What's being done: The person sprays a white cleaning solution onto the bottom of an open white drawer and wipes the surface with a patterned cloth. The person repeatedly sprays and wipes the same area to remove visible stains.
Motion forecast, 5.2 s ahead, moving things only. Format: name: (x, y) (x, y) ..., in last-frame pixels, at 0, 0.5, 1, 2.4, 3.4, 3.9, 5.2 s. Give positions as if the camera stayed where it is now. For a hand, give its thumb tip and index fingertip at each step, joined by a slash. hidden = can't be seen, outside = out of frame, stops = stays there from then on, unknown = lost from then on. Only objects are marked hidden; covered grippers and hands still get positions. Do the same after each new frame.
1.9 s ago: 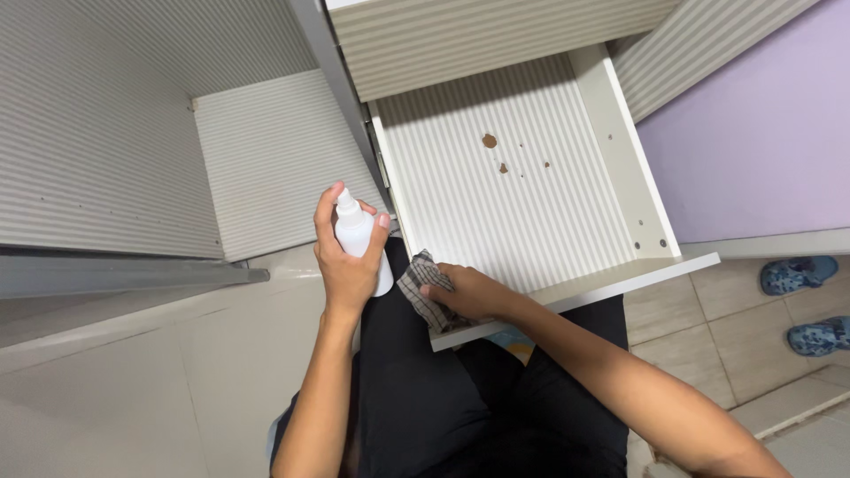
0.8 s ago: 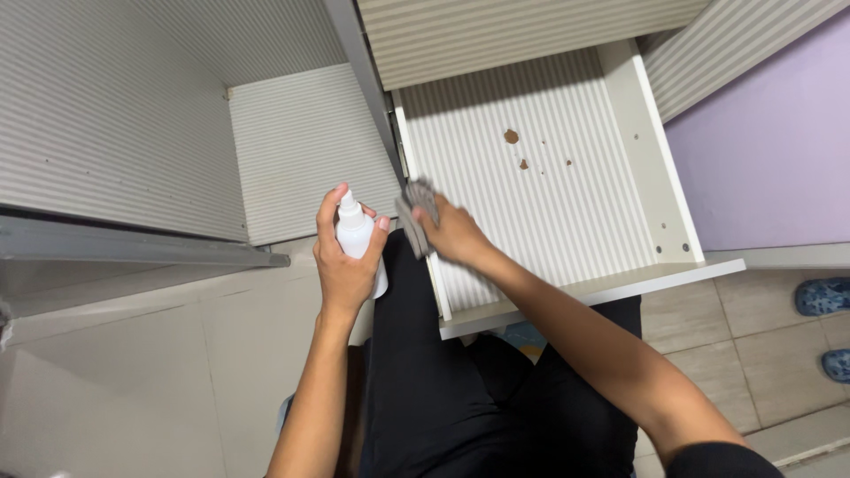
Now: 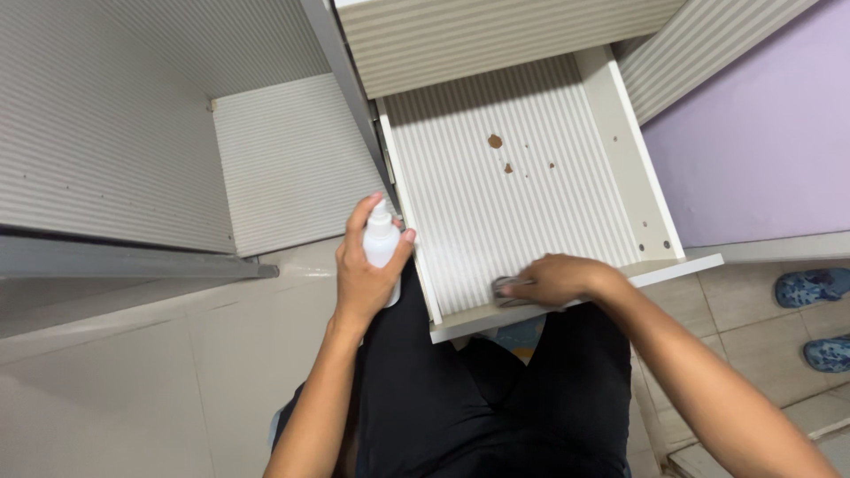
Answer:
white spray bottle: (382, 247) (388, 244) (392, 250) (375, 260) (526, 190) (600, 184) (590, 171)
gray checkered cloth: (513, 289) (634, 256) (527, 281) (524, 207) (620, 263) (621, 268) (678, 194)
white drawer with ribbed bottom: (521, 186) (521, 186) (521, 186) (511, 143) (526, 176) (523, 175) (510, 178)
left hand: (412, 235)/(377, 192) (419, 235)/(385, 192) (426, 243)/(392, 197) (407, 246)/(369, 203) (561, 195)/(543, 145) (619, 190)/(612, 147) (613, 163)/(588, 118)
right hand: (503, 291)/(522, 295) (609, 262)/(645, 270) (531, 314)/(531, 287) (508, 236)/(512, 204) (604, 264)/(622, 252) (602, 275)/(627, 261) (684, 191)/(698, 195)

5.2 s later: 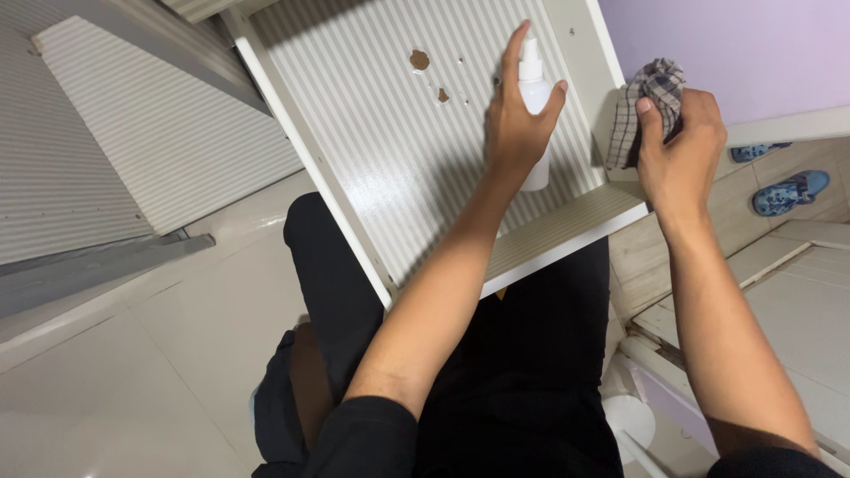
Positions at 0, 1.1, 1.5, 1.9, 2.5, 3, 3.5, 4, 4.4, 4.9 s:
white spray bottle: (534, 104) (517, 97) (509, 94) (473, 88) (483, 92) (506, 119) (504, 124) (386, 106) (392, 101) (406, 104)
gray checkered cloth: (641, 112) (622, 114) (608, 105) outside (570, 121) (579, 179) stops
white drawer with ribbed bottom: (445, 122) (445, 122) (445, 122) (445, 122) (445, 122) (446, 137) (451, 146) (445, 160) (443, 161) (438, 153)
left hand: (561, 87)/(522, 30) (540, 83)/(514, 36) (530, 83)/(506, 36) (492, 74)/(462, 26) (505, 80)/(472, 30) (527, 112)/(494, 63) (530, 121)/(505, 61) (400, 111)/(366, 51) (412, 102)/(378, 49) (423, 99)/(400, 51)
right hand: (648, 108)/(665, 109) (609, 119)/(638, 100) (599, 127)/(623, 101) (537, 17)/outside (579, 149)/(582, 139) (585, 200)/(585, 179) (585, 208)/(587, 188) (581, 205)/(587, 186) stops

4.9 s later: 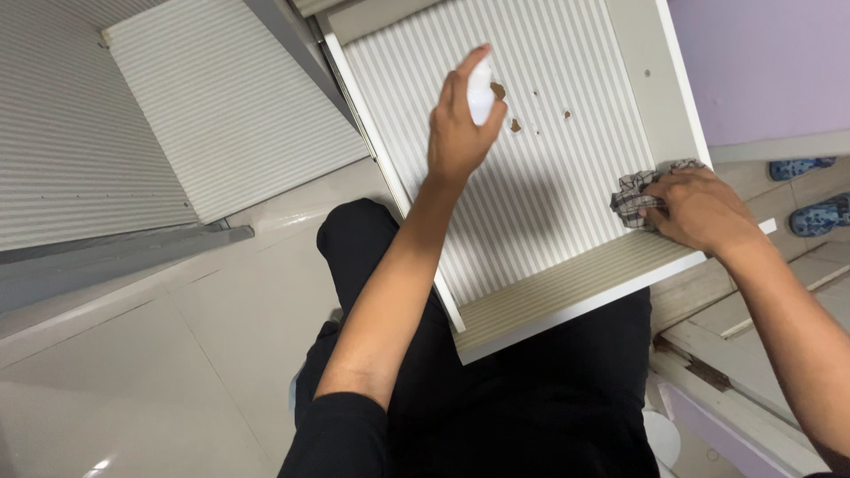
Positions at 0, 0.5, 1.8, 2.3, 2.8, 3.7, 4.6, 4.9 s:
white spray bottle: (479, 102) (492, 111) (392, 105) (321, 156) (314, 167) (379, 161) (414, 128) (418, 126)
gray checkered cloth: (641, 195) (637, 194) outside (394, 98) (435, 198) (481, 102) (514, 48) (513, 49)
left hand: (497, 98)/(482, 47) (507, 110)/(499, 50) (412, 85)/(354, 45) (340, 129)/(245, 95) (348, 140)/(263, 109) (411, 139)/(343, 95) (441, 112)/(398, 60) (444, 112)/(406, 59)
right hand: (644, 213)/(649, 193) (641, 212)/(646, 194) (527, 15)/outside (404, 142)/(397, 117) (450, 233)/(433, 217) (492, 131)/(482, 103) (480, 84)/(516, 40) (480, 86)/(518, 39)

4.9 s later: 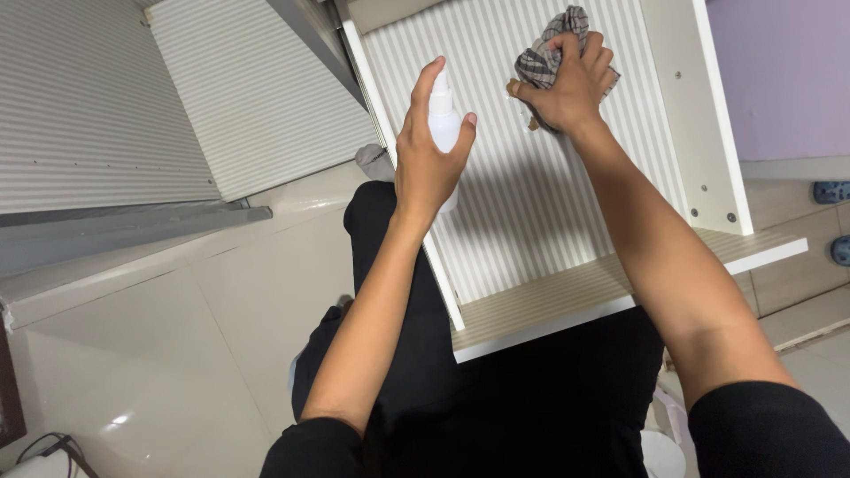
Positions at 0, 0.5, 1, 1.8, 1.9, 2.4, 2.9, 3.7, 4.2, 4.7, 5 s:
white spray bottle: (444, 130) (447, 126) (447, 129) (444, 127) (445, 127) (446, 128) (446, 128) (447, 125) (443, 128) (481, 114) (488, 109)
gray checkered cloth: (549, 56) (550, 50) (550, 57) (546, 55) (546, 54) (544, 55) (549, 55) (486, 107) (532, 96) (563, 62) (563, 61)
left hand: (471, 118)/(437, 62) (473, 119)/(441, 61) (473, 118)/(444, 58) (473, 117)/(441, 60) (473, 118)/(442, 61) (473, 117)/(440, 60) (472, 119)/(442, 60) (473, 115)/(440, 58) (470, 119)/(441, 60) (502, 116)/(483, 61) (499, 114)/(487, 68)
right hand: (511, 92)/(555, 46) (516, 92)/(559, 43) (511, 94)/(550, 50) (506, 90)/(546, 46) (509, 92)/(546, 45) (506, 92)/(548, 42) (512, 89)/(551, 47) (489, 149)/(475, 116) (546, 124)/(537, 99) (549, 89)/(560, 64) (553, 88)/(563, 60)

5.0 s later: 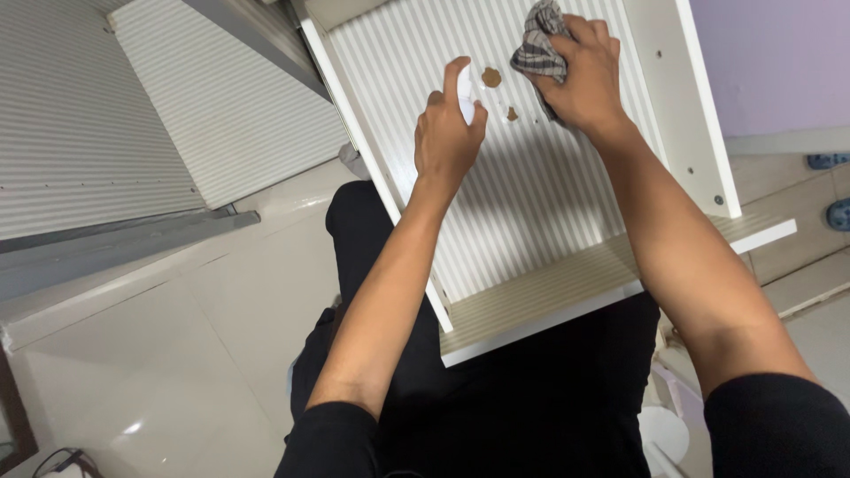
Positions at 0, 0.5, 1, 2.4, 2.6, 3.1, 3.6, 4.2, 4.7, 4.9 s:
white spray bottle: (466, 102) (476, 113) (472, 107) (377, 104) (378, 102) (388, 106) (401, 124) stops
gray checkered cloth: (541, 48) (545, 51) (582, 31) outside outside outside (580, 29) (510, 106) (500, 88) (503, 92)
left hand: (478, 107)/(462, 60) (492, 112)/(482, 60) (490, 99)/(476, 47) (400, 71)/(336, 32) (402, 71)/(337, 31) (413, 76)/(358, 33) (434, 103)/(388, 49) stops
right hand: (531, 76)/(540, 46) (532, 79)/(545, 50) (572, 54)/(582, 32) (542, 18)/outside (487, 15)/outside (535, 10)/outside (564, 63)/(593, 17) (525, 141)/(508, 104) (509, 123)/(491, 85) (515, 121)/(502, 84)

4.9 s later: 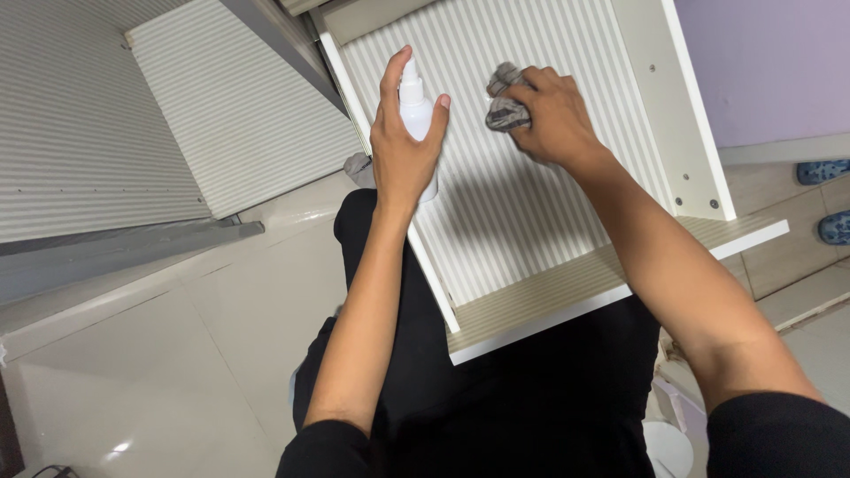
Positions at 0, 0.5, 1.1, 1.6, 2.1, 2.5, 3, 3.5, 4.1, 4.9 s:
white spray bottle: (417, 122) (418, 120) (418, 121) (433, 112) (488, 143) (493, 151) (436, 145) (443, 145) (446, 156) (368, 224)
gray checkered cloth: (509, 100) (503, 93) (506, 114) (570, 150) (580, 162) (595, 91) (532, 153) (502, 163) (606, 168) (623, 132)
left hand: (444, 101)/(405, 48) (446, 101)/(407, 49) (446, 102)/(406, 49) (460, 106)/(432, 54) (499, 148)/(500, 101) (507, 153)/(503, 106) (461, 125)/(416, 91) (471, 127)/(429, 86) (477, 142)/(429, 87) (400, 205)/(363, 155)
right hand: (520, 127)/(507, 92) (507, 118)/(499, 75) (524, 132)/(502, 99) (585, 159)/(593, 132) (582, 169)/(595, 133) (588, 94)/(610, 55) (538, 179)/(507, 181) (504, 197)/(476, 146) (601, 172)/(623, 144) (614, 167)/(626, 127)

